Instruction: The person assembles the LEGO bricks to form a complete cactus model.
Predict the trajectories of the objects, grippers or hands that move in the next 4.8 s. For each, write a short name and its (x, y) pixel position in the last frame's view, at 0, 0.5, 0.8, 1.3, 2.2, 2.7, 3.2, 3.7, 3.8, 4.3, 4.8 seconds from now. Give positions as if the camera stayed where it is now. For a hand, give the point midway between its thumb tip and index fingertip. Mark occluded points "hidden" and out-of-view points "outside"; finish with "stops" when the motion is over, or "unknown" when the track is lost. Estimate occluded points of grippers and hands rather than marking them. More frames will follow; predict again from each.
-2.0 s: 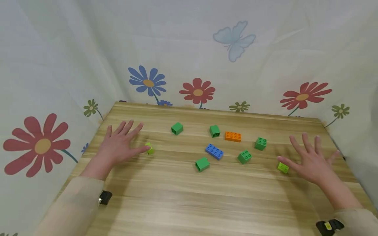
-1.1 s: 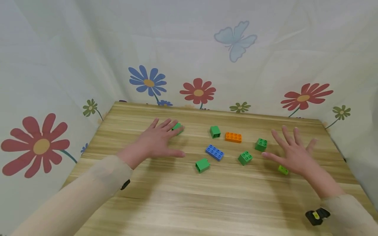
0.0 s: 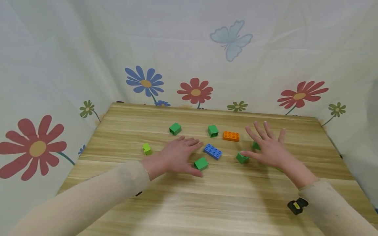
green square LEGO brick: (201, 164) (201, 164) (201, 164) (201, 163) (199, 163) (197, 162) (198, 162) (196, 159) (197, 157) (199, 149) (198, 148)
left hand: (199, 157) (201, 161) (202, 162) (200, 163) (198, 162) (195, 161) (198, 162) (198, 159) (198, 157) (198, 147) (197, 146)
right hand: (239, 139) (231, 141) (225, 143) (217, 147) (210, 151) stops

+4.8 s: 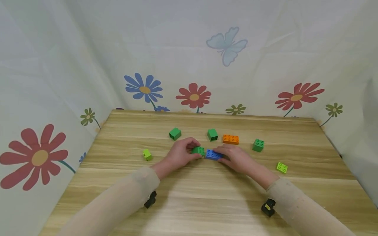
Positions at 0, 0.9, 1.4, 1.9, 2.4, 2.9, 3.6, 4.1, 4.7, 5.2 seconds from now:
blue long LEGO brick: (214, 155) (214, 155) (214, 155) (214, 155) (213, 150) (207, 145) (201, 148) stops
left hand: (197, 150) (189, 150) stops
right hand: (211, 154) (211, 154) (211, 154) (211, 154) (209, 149) (203, 146) (198, 148) stops

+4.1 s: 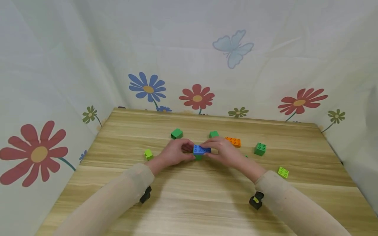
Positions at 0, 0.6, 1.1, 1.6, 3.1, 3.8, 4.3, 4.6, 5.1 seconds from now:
left hand: (192, 152) (192, 152) (192, 152) (192, 152) (191, 153) (191, 153) (190, 152) (182, 149) (158, 147)

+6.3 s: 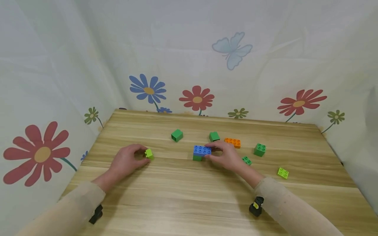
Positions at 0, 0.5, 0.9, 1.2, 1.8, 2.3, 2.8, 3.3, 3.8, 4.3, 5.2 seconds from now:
lime square LEGO brick: (149, 154) (156, 151) (169, 149) (174, 154) (175, 158) (177, 157) (177, 158) (180, 156) (187, 146) (195, 148) (197, 149)
left hand: (146, 154) (154, 152) (165, 151) (171, 154) (174, 158) (176, 155) (173, 156) (177, 155) (184, 146) (192, 148) (194, 149)

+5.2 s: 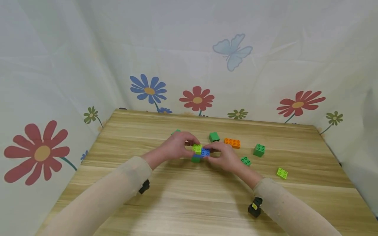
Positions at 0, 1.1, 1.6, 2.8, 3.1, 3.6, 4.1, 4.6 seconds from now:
right hand: (200, 152) (200, 152) (200, 152) (201, 152) (202, 151) (217, 141) (228, 138) (229, 139)

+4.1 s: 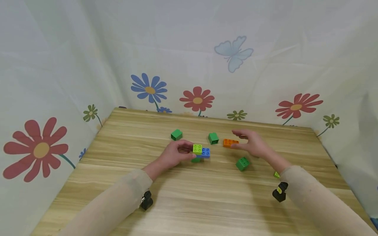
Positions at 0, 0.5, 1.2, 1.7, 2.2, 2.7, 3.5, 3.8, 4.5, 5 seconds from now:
orange long LEGO brick: (231, 144) (231, 144) (231, 144) (232, 143) (226, 137) (210, 137) (195, 144) (194, 145) stops
right hand: (228, 138) (228, 139) (228, 142) (229, 142) (225, 137) (210, 137) (195, 144) (193, 145) stops

